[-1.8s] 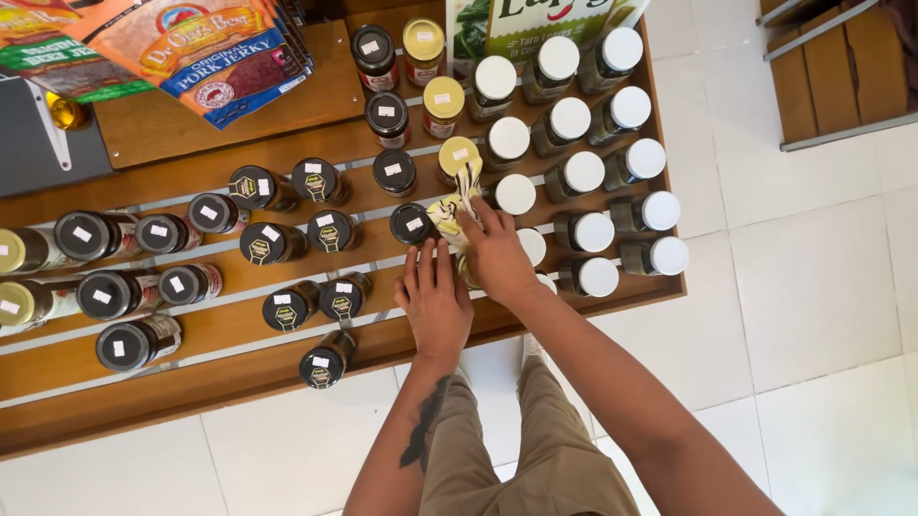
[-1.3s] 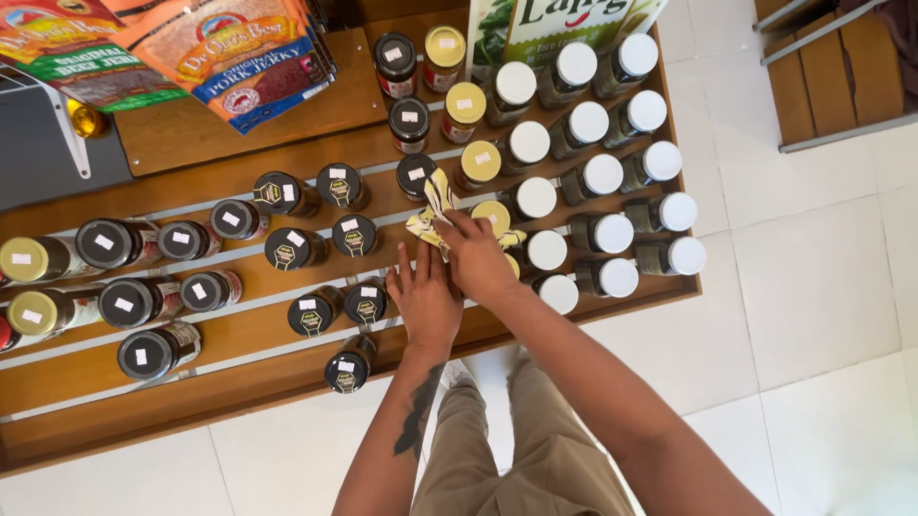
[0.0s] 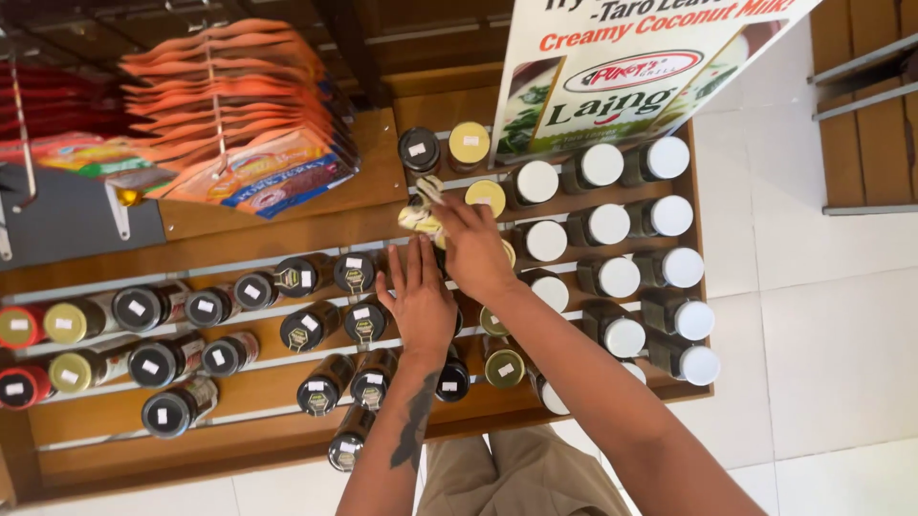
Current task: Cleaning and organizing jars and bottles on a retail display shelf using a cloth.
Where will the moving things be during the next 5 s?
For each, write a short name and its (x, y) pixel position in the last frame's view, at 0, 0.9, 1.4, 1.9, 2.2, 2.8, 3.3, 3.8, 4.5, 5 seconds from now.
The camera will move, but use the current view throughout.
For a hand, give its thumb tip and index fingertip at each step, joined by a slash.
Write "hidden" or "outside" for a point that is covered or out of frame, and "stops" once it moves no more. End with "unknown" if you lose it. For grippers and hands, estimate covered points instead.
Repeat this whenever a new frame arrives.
yellow cloth with dark stripes: (422, 211) (462, 143) (418, 166) (425, 249) (421, 297) (374, 371) (351, 341) (358, 319) (335, 291) (315, 269)
left hand: (435, 278)/(423, 239) (445, 249)/(431, 217) (430, 261)/(408, 229) (435, 317)/(414, 292) (437, 360)/(419, 331) (390, 419)/(358, 392) (385, 420)/(355, 389) (365, 377)/(344, 346) (375, 353)/(336, 315) (344, 352)/(306, 327)
right hand: (454, 240)/(436, 208) (482, 189)/(469, 145) (440, 207)/(423, 168) (450, 296)/(425, 266) (450, 340)/(424, 313) (396, 413)/(372, 390) (372, 380)/(350, 353) (379, 361)/(359, 337) (349, 312)/(347, 276) (326, 296)/(319, 264)

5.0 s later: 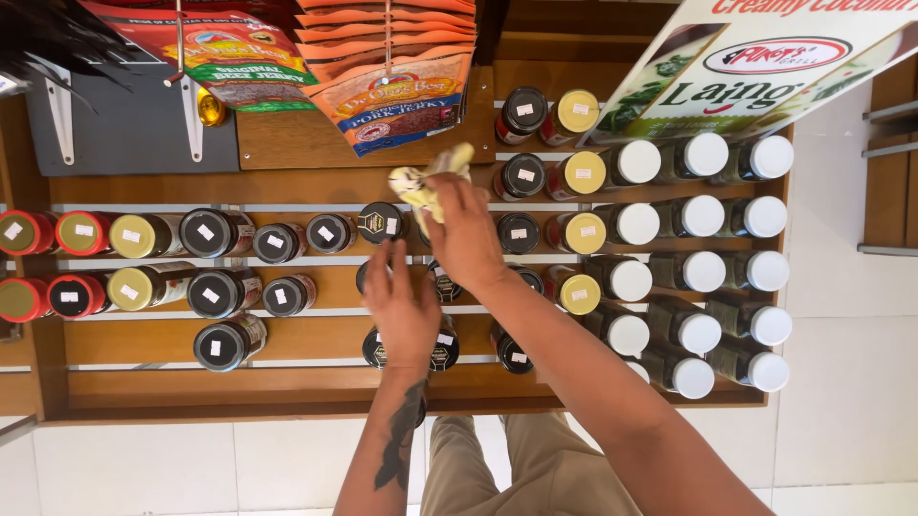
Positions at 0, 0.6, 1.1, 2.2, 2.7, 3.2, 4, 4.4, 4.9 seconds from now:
yellow cloth with dark stripes: (425, 183) (373, 195) (377, 253) (432, 333) (421, 391) (526, 384) (328, 375) (307, 332) (297, 357)
left hand: (428, 277)/(400, 243) (410, 281)/(364, 244) (394, 296)/(344, 252) (398, 370)/(380, 346) (406, 397)/(411, 381) (406, 395)/(406, 377) (287, 425)/(285, 405) (270, 415)/(264, 388) (283, 407)/(280, 380)
right hand: (428, 214)/(431, 179) (403, 217)/(380, 182) (406, 293)/(373, 266) (456, 362)/(443, 333) (439, 410)/(434, 378) (548, 399)/(537, 371) (339, 393)/(340, 364) (313, 390)/(296, 340) (317, 399)/(300, 371)

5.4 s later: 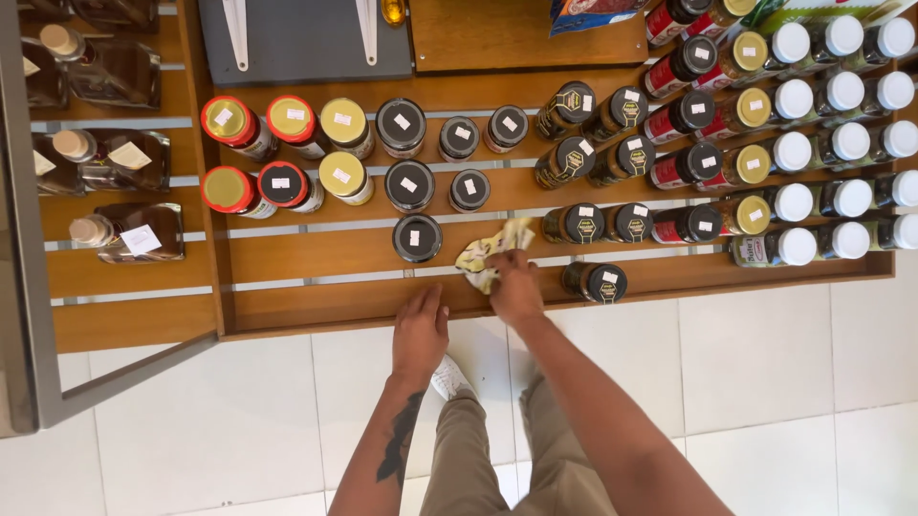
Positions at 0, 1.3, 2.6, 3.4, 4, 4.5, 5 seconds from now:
yellow cloth with dark stripes: (491, 252) (446, 133) (300, 150) (276, 171) (288, 140) (231, 149) (290, 240)
left hand: (444, 310)/(438, 288) (439, 236)/(413, 195) (321, 223)/(307, 192) (248, 206)/(243, 187) (287, 215)/(265, 184) (249, 227)/(245, 210) (275, 261)/(269, 247)
right hand: (497, 285)/(483, 264) (460, 167)/(446, 136) (328, 190)/(299, 157) (285, 225)/(248, 189) (317, 183)/(280, 147) (281, 199)/(241, 162) (286, 278)/(280, 245)

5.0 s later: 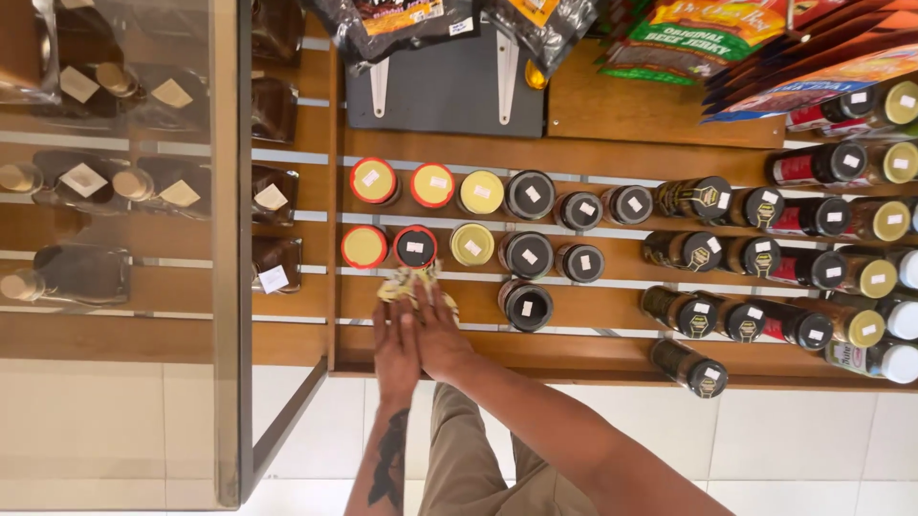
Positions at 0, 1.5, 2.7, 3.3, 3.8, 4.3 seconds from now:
yellow cloth with dark stripes: (416, 292) (505, 161) (409, 144) (378, 158) (389, 140) (415, 128)
left hand: (407, 317)/(397, 297) (477, 223)/(462, 193) (448, 225)/(424, 191) (419, 224)/(377, 196) (423, 227)/(381, 197) (428, 214)/(376, 186)
right hand: (409, 332)/(405, 295) (515, 202)/(505, 169) (442, 185)/(411, 157) (418, 190)/(382, 163) (419, 197)/(384, 166) (443, 164)/(417, 136)

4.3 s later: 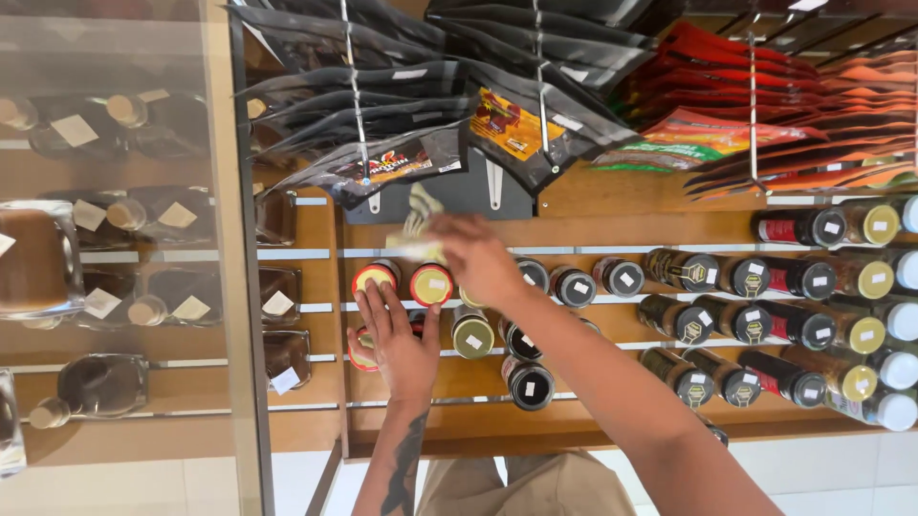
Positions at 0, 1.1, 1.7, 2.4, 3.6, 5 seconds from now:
yellow cloth with dark stripes: (419, 229) (557, 242) (505, 322) (507, 322) (523, 334) outside
left hand: (436, 306)/(382, 284) (449, 315)/(400, 284) (505, 332)/(490, 294) (514, 337)/(499, 298) (521, 356)/(508, 302) outside
right hand: (448, 260)/(421, 238) (575, 260)/(567, 220) (508, 324)/(489, 290) (543, 169)/(541, 149) (541, 325)/(516, 302) outside

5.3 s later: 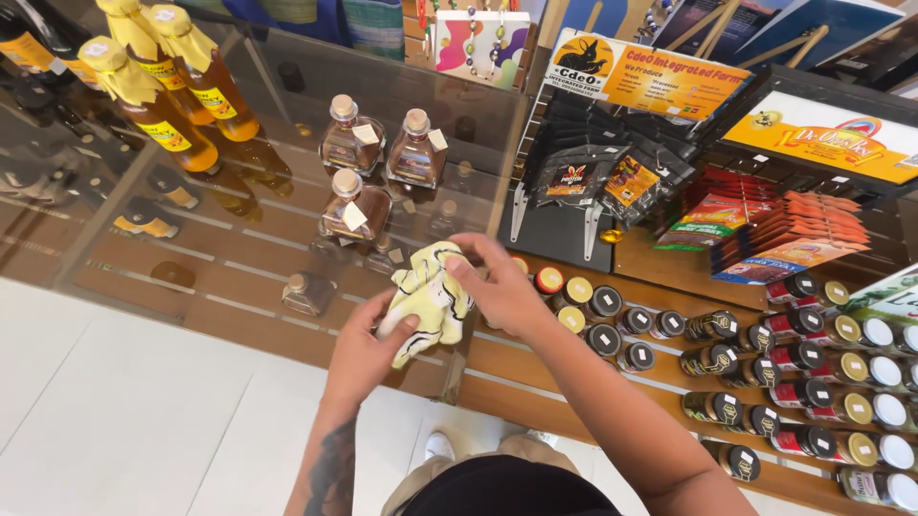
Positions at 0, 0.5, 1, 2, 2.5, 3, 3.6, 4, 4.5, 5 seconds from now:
yellow cloth with dark stripes: (427, 300) (434, 278) (449, 229) (450, 221) (463, 195) (430, 280) (365, 295) (383, 323) (401, 330) (386, 310)
left hand: (414, 320)/(400, 290) (438, 333)/(430, 294) (453, 271)/(446, 238) (458, 270)/(447, 232) (468, 238)/(458, 204) (439, 338)/(428, 296) (374, 351)/(362, 305) (382, 383)/(376, 340) (395, 395)/(393, 351) (396, 363)/(392, 325)
right hand: (452, 259)/(439, 254) (446, 327)/(443, 288) (461, 263)/(456, 233) (461, 254)/(456, 223) (472, 225)/(466, 193) (442, 322)/(436, 286) (375, 333)/(374, 296) (392, 369)/(393, 332) (404, 379)/(407, 342) (399, 350)/(404, 321)

